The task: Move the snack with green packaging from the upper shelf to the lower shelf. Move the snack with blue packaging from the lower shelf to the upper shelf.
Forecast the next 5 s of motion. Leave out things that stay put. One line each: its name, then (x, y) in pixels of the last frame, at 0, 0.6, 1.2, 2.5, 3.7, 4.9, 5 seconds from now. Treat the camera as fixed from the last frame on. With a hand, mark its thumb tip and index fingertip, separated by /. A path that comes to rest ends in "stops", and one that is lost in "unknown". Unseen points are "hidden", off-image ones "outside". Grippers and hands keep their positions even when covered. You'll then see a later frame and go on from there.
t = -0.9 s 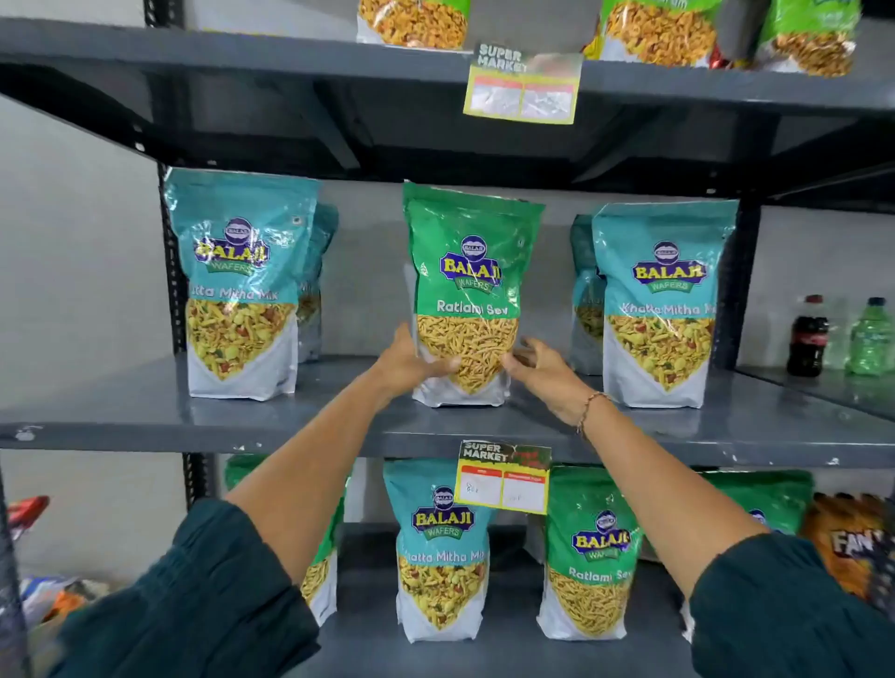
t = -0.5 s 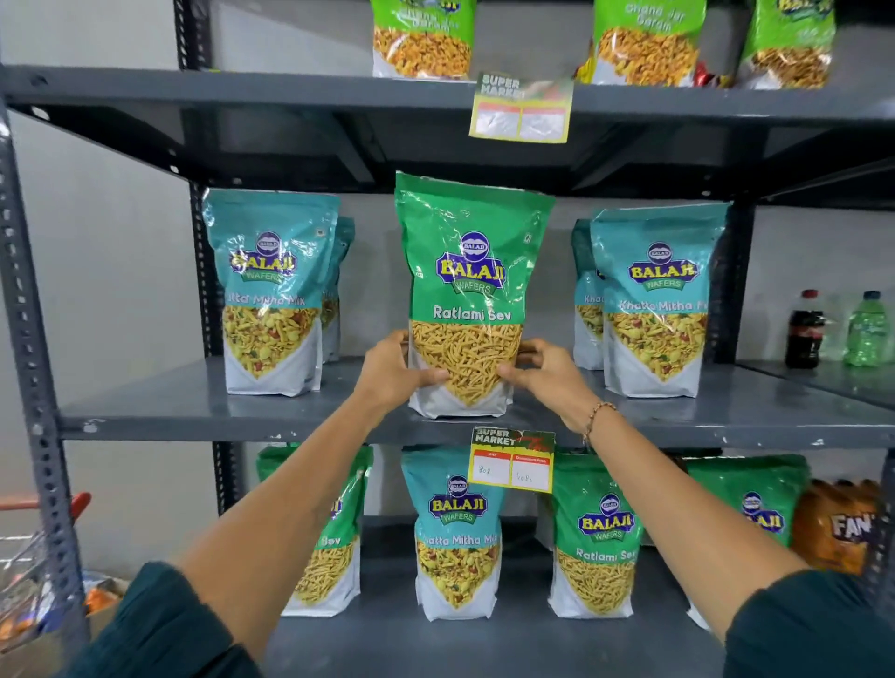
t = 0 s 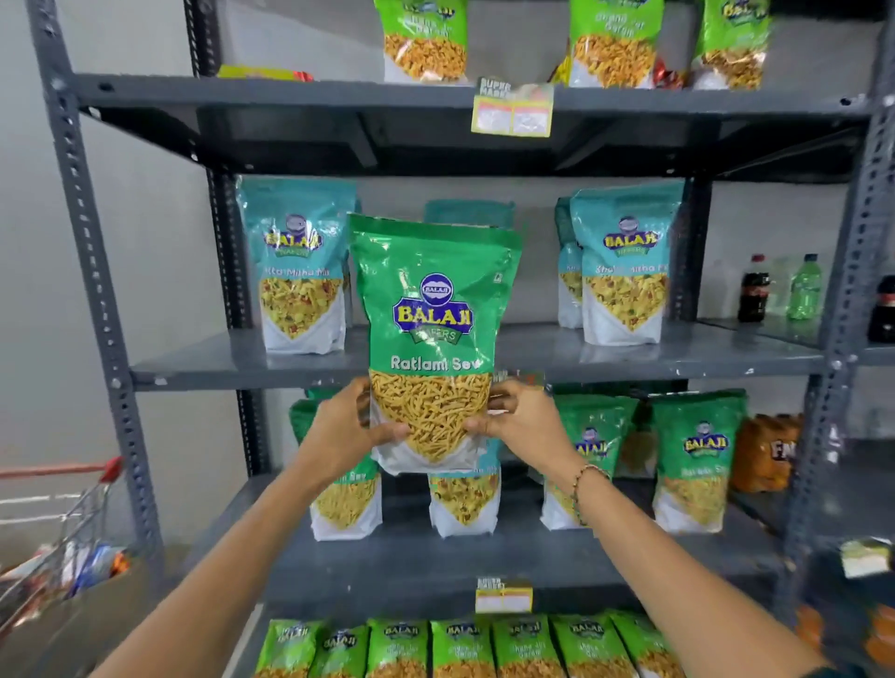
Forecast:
green Balaji Ratlami Sev snack bag: (432, 345) (396, 500) (380, 493) stops
blue Balaji Khatta Mitha Mix snack bag: (466, 491) (466, 491) (466, 491) (463, 466) (517, 423) (474, 278) (474, 280)
left hand: (415, 436)/(392, 391) (389, 573)/(366, 548) (369, 551)/(349, 536) (451, 516)/(434, 507) (484, 511)/(467, 484) (457, 326)/(452, 323) (457, 326)/(450, 325)
right hand: (463, 430)/(478, 404) (420, 565)/(440, 539) (398, 546)/(414, 527) (478, 519)/(492, 504) (541, 518)/(569, 497) (491, 327)/(508, 318) (490, 327)/(507, 317)

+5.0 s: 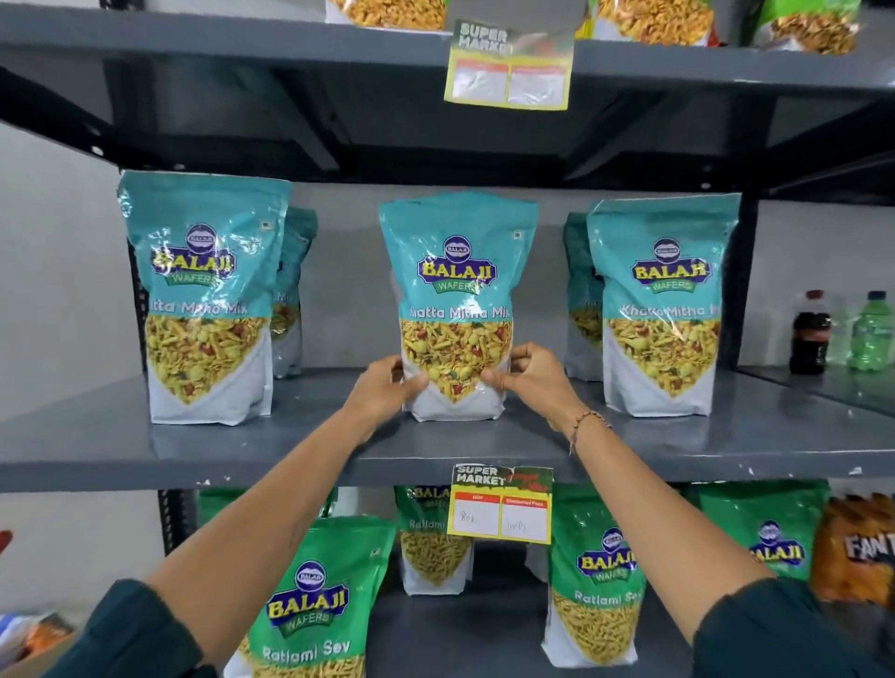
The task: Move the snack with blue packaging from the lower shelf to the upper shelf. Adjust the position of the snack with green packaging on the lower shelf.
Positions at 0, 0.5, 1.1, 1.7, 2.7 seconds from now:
green Balaji Ratlami Sev snack bag: (312, 614) (312, 614) (312, 614) (312, 614) (432, 561)
blue Balaji Khatta Mitha Mix snack bag: (457, 309) (452, 308) (456, 379) stops
left hand: (429, 377)/(421, 372) (425, 375)/(409, 373) (332, 510)/(343, 507) outside (423, 641)/(399, 618)
right hand: (475, 379)/(500, 363) (477, 379)/(497, 359) (416, 529)/(411, 519) outside (463, 646)/(467, 613)

